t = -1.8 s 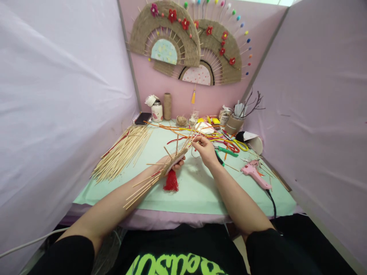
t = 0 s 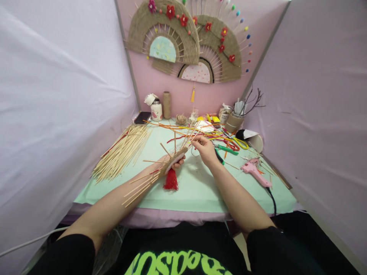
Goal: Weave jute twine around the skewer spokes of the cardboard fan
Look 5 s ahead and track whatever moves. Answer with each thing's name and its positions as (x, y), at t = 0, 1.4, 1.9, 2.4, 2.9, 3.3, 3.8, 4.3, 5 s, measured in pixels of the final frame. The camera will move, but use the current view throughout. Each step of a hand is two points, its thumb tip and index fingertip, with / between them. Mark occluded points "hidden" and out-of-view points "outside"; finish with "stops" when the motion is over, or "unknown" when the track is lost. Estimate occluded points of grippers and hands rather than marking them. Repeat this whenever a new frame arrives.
cardboard fan with skewer spokes: (173, 161) (168, 156) (171, 163) (169, 164) (174, 170) (175, 172) (175, 173) (174, 166) (169, 158)
jute twine strand: (192, 150) hidden (194, 159) (195, 156) (199, 160) (200, 162) (201, 163) (198, 159) (190, 151)
left hand: (183, 154)/(184, 158) (168, 141)/(175, 144) (175, 147)/(183, 150) (173, 147)/(180, 150) (179, 154)/(184, 160) (182, 157)/(185, 163) (183, 158)/(187, 163) (178, 150)/(185, 152) (169, 143)/(172, 146)
right hand: (192, 141)/(191, 141) (198, 137)/(196, 140) (188, 160)/(183, 153) (202, 141)/(200, 141) (211, 132)/(207, 130) (209, 132)/(205, 136) (192, 145)/(199, 152) (193, 149)/(192, 147) (258, 159)/(255, 158)

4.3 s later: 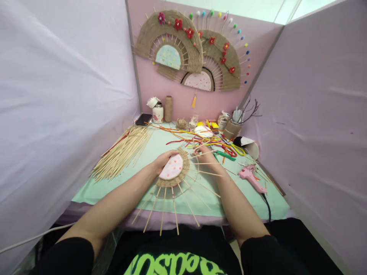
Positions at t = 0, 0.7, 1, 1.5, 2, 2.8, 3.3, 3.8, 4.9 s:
cardboard fan with skewer spokes: (174, 169) (170, 160) (171, 162) (172, 163) (172, 166) (173, 169) (173, 172) (179, 173) (179, 173)
pink hot glue gun: (251, 178) (251, 178) (251, 178) (249, 175) (278, 165) (244, 156) (247, 159) (250, 160) (256, 162)
jute twine strand: (198, 163) (191, 155) (191, 158) (192, 159) (193, 161) (195, 164) hidden hidden hidden
left hand: (179, 153)/(186, 156) (171, 146)/(174, 149) (172, 147)/(175, 150) (174, 148)/(179, 149) (176, 151)/(180, 154) (180, 154)/(184, 155) (178, 153)/(175, 148) (224, 152)/(222, 152) (182, 146)/(177, 140)
right hand: (193, 153)/(192, 151) (256, 165)/(253, 164) (275, 176)/(271, 179) (245, 176)/(252, 176) (274, 167)/(267, 168) (247, 157)/(236, 156) (253, 160)/(241, 160) (255, 163)/(238, 161) (261, 165)/(247, 164)

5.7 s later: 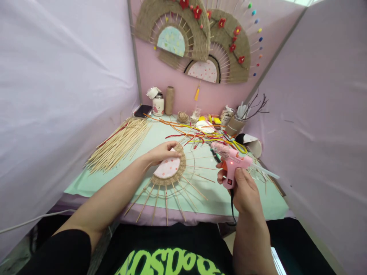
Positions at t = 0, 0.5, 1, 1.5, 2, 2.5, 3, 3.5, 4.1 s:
pink hot glue gun: (232, 161) (215, 159) (211, 159) (208, 159) (207, 159) (207, 159) (207, 159) (207, 159) (254, 159)
right hand: (236, 166)/(224, 166) (219, 164)/(208, 163) (215, 163)/(205, 165) (213, 164)/(204, 166) (212, 163)/(203, 167) (212, 163)/(204, 168) (212, 163)/(204, 168) (212, 163)/(205, 169) (254, 165)/(248, 166)

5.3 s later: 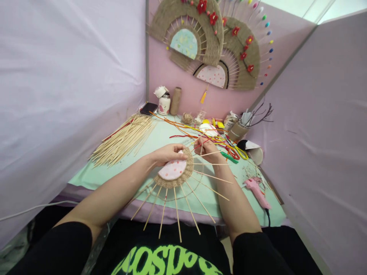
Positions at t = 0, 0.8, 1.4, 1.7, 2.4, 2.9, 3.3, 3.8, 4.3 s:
jute twine strand: (202, 161) (202, 163) (202, 163) (200, 159) (197, 151) (197, 161) (197, 162) (197, 162) (198, 158)

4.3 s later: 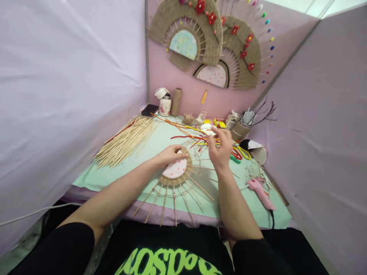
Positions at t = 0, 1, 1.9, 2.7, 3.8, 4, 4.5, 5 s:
cardboard fan with skewer spokes: (177, 169) (176, 159) (174, 159) (176, 160) (178, 163) stops
pink hot glue gun: (260, 192) (260, 192) (260, 192) (274, 186) (208, 154) stops
left hand: (191, 156)/(187, 154) (186, 141)/(188, 147) (182, 141)/(186, 145) (183, 143)/(187, 148) (187, 144)/(189, 151) stops
right hand: (212, 136)/(210, 130) (191, 148)/(190, 141) (245, 176)/(249, 167) (266, 186)/(267, 190) (219, 150)/(208, 151) stops

